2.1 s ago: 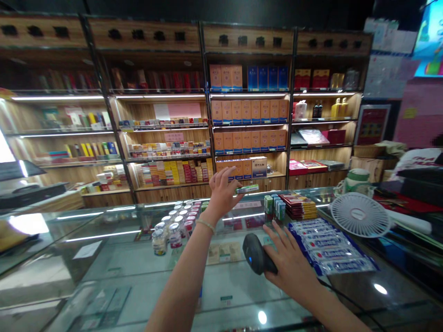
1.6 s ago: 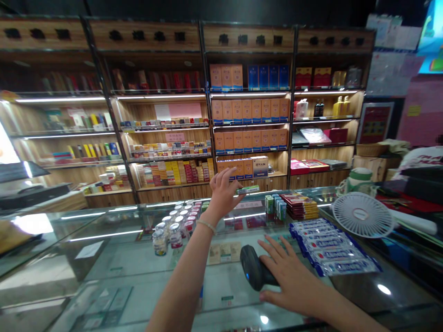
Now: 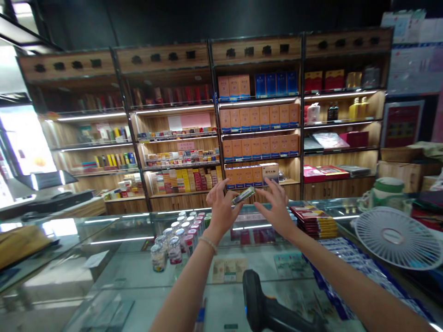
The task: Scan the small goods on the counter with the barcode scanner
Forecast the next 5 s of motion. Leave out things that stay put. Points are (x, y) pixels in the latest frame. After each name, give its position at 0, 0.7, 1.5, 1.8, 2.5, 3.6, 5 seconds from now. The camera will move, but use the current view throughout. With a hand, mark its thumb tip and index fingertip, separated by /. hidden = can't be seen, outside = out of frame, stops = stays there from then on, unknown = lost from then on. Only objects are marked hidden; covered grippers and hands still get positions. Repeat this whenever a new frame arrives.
small green gum pack: (243, 196) (255, 199) (270, 205) (279, 209) (280, 210) (281, 214) hidden
left hand: (243, 202)/(239, 196) (252, 206)/(249, 203) (269, 210)/(267, 203) (277, 213)/(275, 209) (279, 220)/(278, 215) (278, 220)/(280, 213) (211, 198)/(211, 187)
right hand: (257, 202)/(255, 192) (260, 201)/(259, 196) (274, 206)/(273, 203) (282, 210)/(283, 207) (286, 217)/(286, 214) (287, 215)/(283, 210) (243, 202)/(240, 191)

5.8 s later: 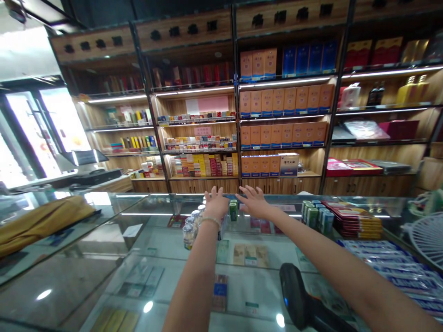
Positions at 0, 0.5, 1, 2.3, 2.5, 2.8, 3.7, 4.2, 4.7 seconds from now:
small green gum pack: (235, 210) (235, 210) (234, 206) (281, 197) (282, 198) (285, 197) (282, 191) (285, 205) (284, 218)
left hand: (225, 207)/(230, 204) (229, 208)/(231, 206) (231, 210)/(232, 206) (284, 203)/(281, 197) (285, 203)/(283, 196) (287, 202)/(284, 193) (279, 195)/(274, 189) (280, 210)/(279, 203) (275, 225)/(275, 219)
right hand: (242, 209)/(236, 196) (239, 213)/(235, 206) (237, 212)/(237, 208) (290, 202)/(289, 196) (292, 202)/(288, 195) (293, 201)/(290, 194) (300, 194)/(297, 189) (306, 209)/(301, 203) (307, 226)/(299, 212)

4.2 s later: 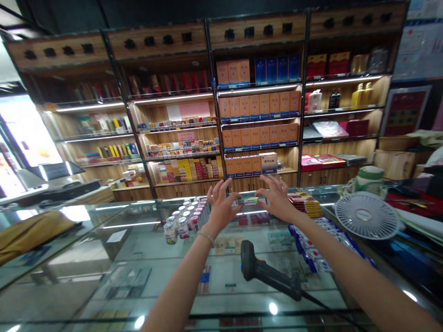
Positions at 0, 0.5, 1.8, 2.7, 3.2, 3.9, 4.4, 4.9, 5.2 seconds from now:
black handheld barcode scanner: (264, 270) (264, 270) (262, 260) (264, 251) (261, 253) (260, 260) (265, 265) stops
small green gum pack: (248, 200) (248, 211) (245, 216) (243, 215) (243, 216) (245, 216) (245, 216) (243, 211) (242, 210)
left hand: (241, 205)/(239, 199) (239, 217)/(238, 211) stops
right hand: (260, 201)/(257, 197) (260, 214)/(255, 204) (264, 271)/(262, 258) (268, 264)/(265, 254) (261, 260)/(264, 251) (256, 279)/(260, 255) (264, 228)/(262, 223) (253, 214)/(253, 207) (248, 210)/(248, 206)

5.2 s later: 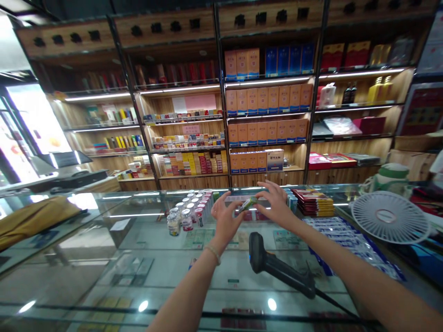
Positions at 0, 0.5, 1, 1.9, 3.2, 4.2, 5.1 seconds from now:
small green gum pack: (248, 204) (254, 206) (259, 204) (282, 196) (284, 196) hidden hidden
left hand: (245, 212)/(242, 206) (250, 214)/(248, 203) (256, 208)/(255, 204) (278, 202)/(277, 201) (278, 198)/(275, 190) (241, 184)/(238, 173) (211, 191)/(210, 184)
right hand: (256, 204)/(255, 200) (259, 209)/(259, 205) (264, 207)/(263, 203) (286, 202)/(286, 200) (286, 198)/(285, 185) (280, 197)/(278, 186) (225, 193)/(223, 184)

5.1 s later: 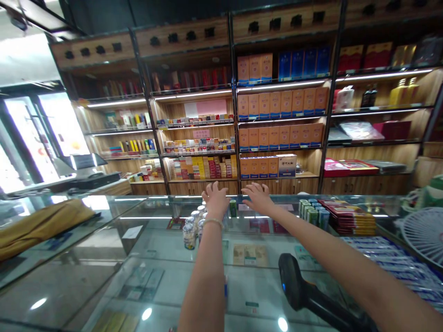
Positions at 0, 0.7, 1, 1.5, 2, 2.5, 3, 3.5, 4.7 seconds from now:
black handheld barcode scanner: (311, 295) (311, 295) (311, 295) (311, 295) (311, 295) (311, 295) (311, 295) (311, 295) (344, 262)
small green gum pack: (233, 208) (234, 208) (236, 204) (267, 197) (275, 194) (277, 185) (283, 181) (288, 181) (286, 188)
left hand: (229, 198)/(228, 191) (229, 205)/(231, 203) (234, 205)/(234, 203) (265, 202)/(264, 197) (276, 199)/(275, 193) (276, 192)/(273, 180) (277, 187)/(274, 179) (281, 187)/(277, 180) (277, 193)/(277, 186)
right hand: (244, 200)/(242, 191) (236, 206)/(234, 204) (239, 205)/(238, 203) (271, 202)/(270, 197) (282, 198)/(279, 192) (290, 186)/(288, 180) (296, 184)/(294, 178) (307, 191)/(304, 174) (337, 280)/(327, 255)

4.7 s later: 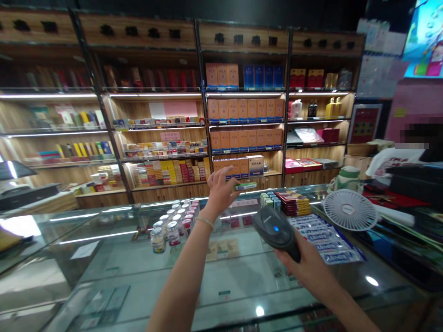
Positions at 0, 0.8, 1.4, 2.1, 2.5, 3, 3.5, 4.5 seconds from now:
black handheld barcode scanner: (280, 235) (269, 243) (260, 259) (267, 269) stops
small green gum pack: (246, 186) (244, 187) (242, 185) (245, 185) (245, 184) (240, 184) (244, 187) (267, 194)
left hand: (239, 191)/(238, 185) (237, 191)/(236, 186) (237, 190)/(235, 185) (238, 190)/(236, 184) (241, 190)/(238, 185) (243, 190)/(238, 183) (247, 195)/(242, 191) (259, 202)/(257, 192)
right hand: (275, 248)/(271, 233) (276, 256)/(270, 244) (261, 268)/(260, 254) (260, 208)/(259, 192) (255, 197)/(254, 182) (248, 186)/(243, 178) (250, 186)/(247, 181) (270, 193)/(269, 190)

